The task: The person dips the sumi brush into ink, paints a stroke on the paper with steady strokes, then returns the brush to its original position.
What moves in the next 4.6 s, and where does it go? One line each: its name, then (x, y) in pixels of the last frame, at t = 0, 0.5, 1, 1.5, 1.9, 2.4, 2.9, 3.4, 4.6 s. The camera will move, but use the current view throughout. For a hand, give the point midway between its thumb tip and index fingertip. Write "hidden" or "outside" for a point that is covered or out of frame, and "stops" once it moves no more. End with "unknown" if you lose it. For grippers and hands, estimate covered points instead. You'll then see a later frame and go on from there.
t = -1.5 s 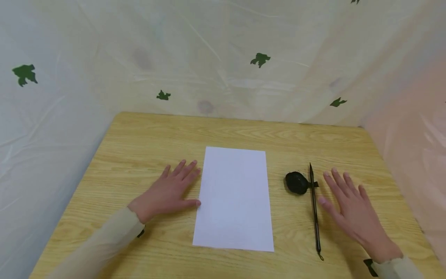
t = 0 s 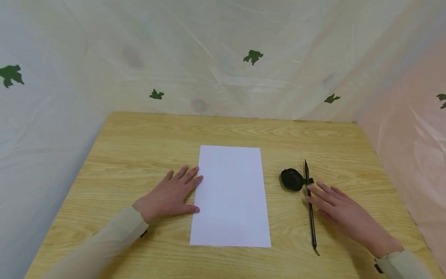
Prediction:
black sumi brush: (310, 205) (310, 205) (309, 204) (308, 205) (307, 206) (310, 203) (329, 192) (343, 173) (329, 165)
right hand: (313, 204) (312, 207) (309, 209) (309, 211) (309, 213) (314, 209) (327, 186) (334, 171) (328, 163)

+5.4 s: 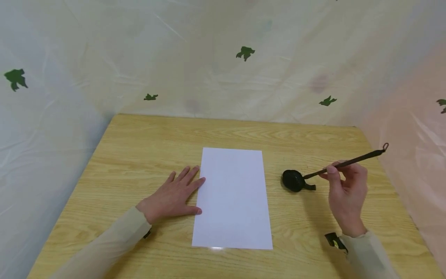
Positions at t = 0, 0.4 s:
black sumi brush: (339, 166) (311, 162)
right hand: (334, 164) (305, 163)

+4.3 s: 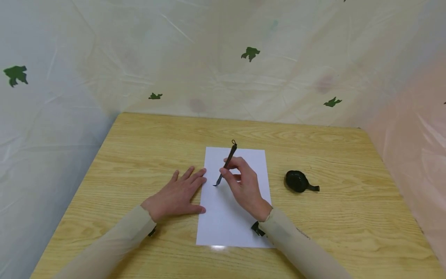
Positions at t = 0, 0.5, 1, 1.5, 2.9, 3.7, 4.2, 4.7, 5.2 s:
black sumi brush: (226, 165) (227, 165) (228, 166) (229, 165) (236, 165) (238, 164) (239, 164) (241, 164) (244, 164)
right hand: (224, 167) (225, 167) (225, 167) (226, 167) (233, 167) (235, 166) (236, 166) (237, 166) (241, 166)

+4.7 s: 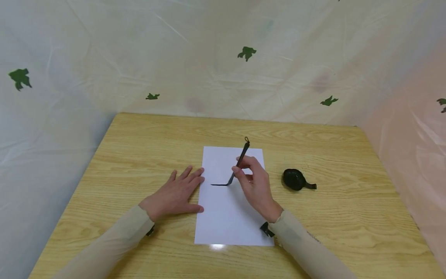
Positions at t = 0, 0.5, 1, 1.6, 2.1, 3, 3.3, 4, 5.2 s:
black sumi brush: (238, 164) (241, 163) (244, 163) (247, 163) (249, 163) (253, 164) (254, 163) (256, 164) (261, 164)
right hand: (235, 165) (238, 165) (241, 165) (244, 165) (246, 164) (250, 165) (251, 165) (253, 165) (258, 165)

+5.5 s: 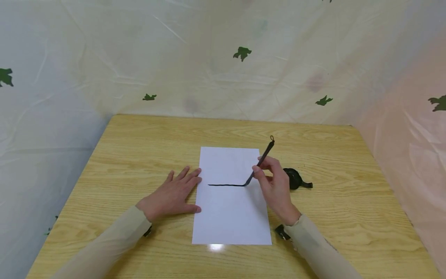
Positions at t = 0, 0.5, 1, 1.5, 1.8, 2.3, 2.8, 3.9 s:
black sumi brush: (259, 164) (261, 164) (264, 164) (266, 164) (268, 164) (269, 164) (273, 163) (294, 158)
right hand: (256, 165) (259, 165) (261, 165) (264, 163) (265, 164) (267, 164) (272, 162) (294, 157)

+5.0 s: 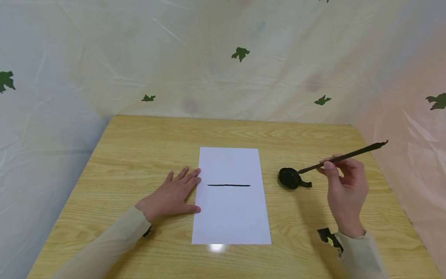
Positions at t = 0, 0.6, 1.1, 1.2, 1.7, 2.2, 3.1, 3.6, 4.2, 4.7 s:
black sumi brush: (334, 160) (338, 169) (332, 177) (331, 178) (314, 194) (310, 198) (304, 206) stops
right hand: (329, 161) (333, 169) (326, 176) (325, 177) (313, 191) unknown

